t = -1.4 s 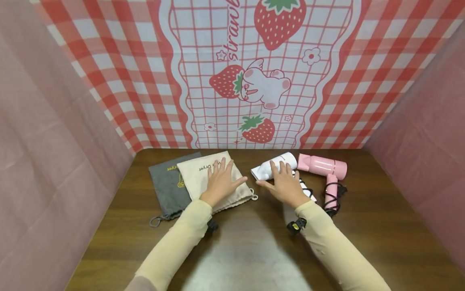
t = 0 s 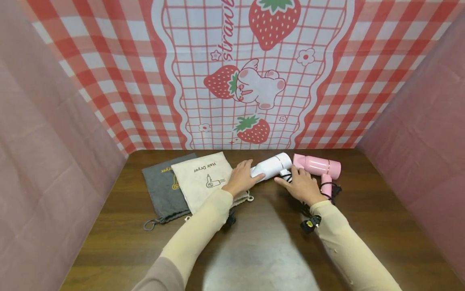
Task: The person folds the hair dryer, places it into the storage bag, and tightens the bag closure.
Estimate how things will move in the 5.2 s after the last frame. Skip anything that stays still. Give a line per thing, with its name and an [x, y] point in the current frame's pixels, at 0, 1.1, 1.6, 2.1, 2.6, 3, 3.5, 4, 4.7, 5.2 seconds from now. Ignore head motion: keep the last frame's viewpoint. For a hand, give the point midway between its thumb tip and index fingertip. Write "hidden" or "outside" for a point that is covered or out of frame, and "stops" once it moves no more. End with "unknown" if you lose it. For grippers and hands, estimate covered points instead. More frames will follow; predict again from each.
white hair dryer with black cord: [279, 168] [282, 168] [282, 169] [280, 167] [278, 166] [274, 165] [268, 167] [262, 169] [257, 174] [254, 176]
left hand: [262, 166] [269, 168] [269, 169] [268, 168] [265, 165] [261, 164] [255, 167] [249, 170] [245, 177] [242, 179]
right hand: [288, 171] [294, 188] [296, 188] [295, 186] [293, 184] [290, 183] [284, 184] [279, 186] [276, 192] [273, 195]

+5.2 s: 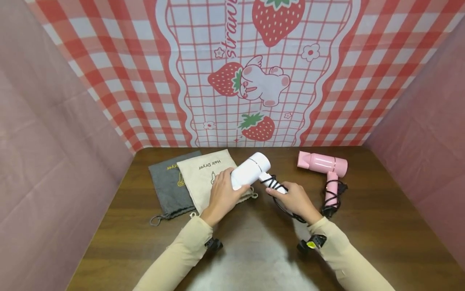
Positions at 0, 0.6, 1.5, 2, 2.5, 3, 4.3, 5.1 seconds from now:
white hair dryer with black cord: [258, 173] [257, 175] [252, 182] [248, 185] [247, 188] [247, 188] [245, 186] [246, 190]
left hand: [246, 177] [244, 176] [244, 166] [249, 168] [250, 174] [250, 173] [246, 169] [244, 170]
right hand: [277, 192] [277, 192] [274, 196] [270, 199] [269, 201] [270, 202] [265, 197] [264, 194]

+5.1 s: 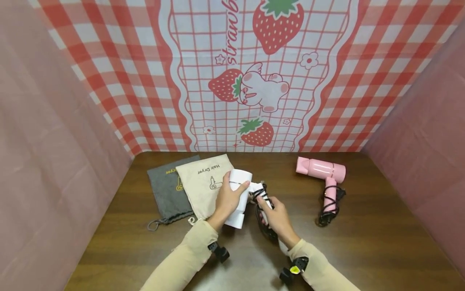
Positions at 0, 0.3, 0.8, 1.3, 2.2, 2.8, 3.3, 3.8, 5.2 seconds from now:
white hair dryer with black cord: [245, 195] [243, 193] [244, 192] [249, 190] [247, 193] [247, 193] [250, 194] [251, 193] [258, 193]
left hand: [243, 175] [240, 173] [240, 170] [243, 168] [241, 174] [239, 175] [242, 175] [242, 177] [235, 194]
right hand: [263, 199] [263, 198] [265, 196] [268, 191] [265, 193] [264, 193] [268, 190] [268, 189] [274, 188]

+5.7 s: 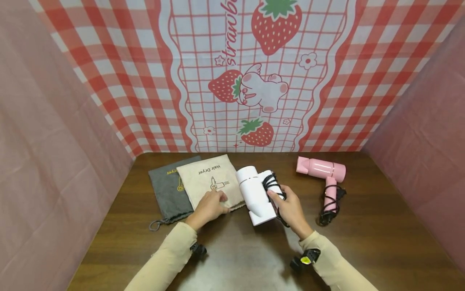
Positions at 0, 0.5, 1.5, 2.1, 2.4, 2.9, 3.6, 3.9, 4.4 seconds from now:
white hair dryer with black cord: [259, 193] [258, 194] [261, 196] [257, 201] [255, 203] [250, 207] [248, 212] [246, 212] [241, 211]
left hand: [233, 205] [231, 209] [229, 199] [230, 182] [231, 176] [236, 171] [244, 178] [249, 179] [249, 176]

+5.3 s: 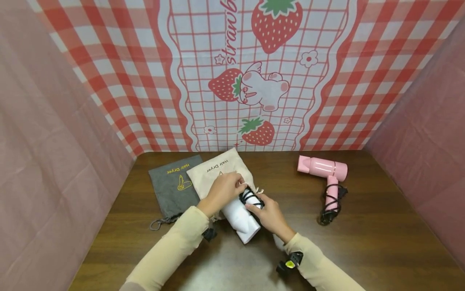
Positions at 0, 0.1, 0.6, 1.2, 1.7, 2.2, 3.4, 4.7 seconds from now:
white hair dryer with black cord: [242, 210] [242, 209] [243, 209] [245, 206] [239, 199] [239, 197] [240, 197] hidden
left hand: [248, 185] [247, 188] [240, 191] [244, 189] [244, 184] [240, 182] [236, 186] [246, 198]
right hand: [253, 199] [254, 199] [259, 204] [259, 206] [252, 200] stops

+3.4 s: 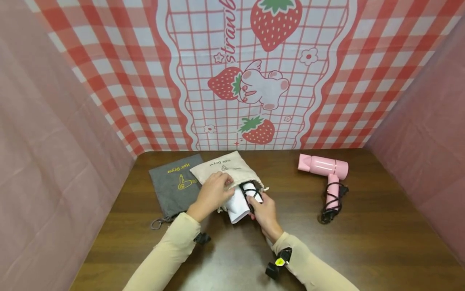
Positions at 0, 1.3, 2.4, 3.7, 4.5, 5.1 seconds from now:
cream drawstring storage bag: [227, 175] [225, 184] [224, 184] [223, 184] [227, 184] [227, 183]
left hand: [237, 185] [246, 197] [243, 198] [237, 203] [221, 205] [214, 207]

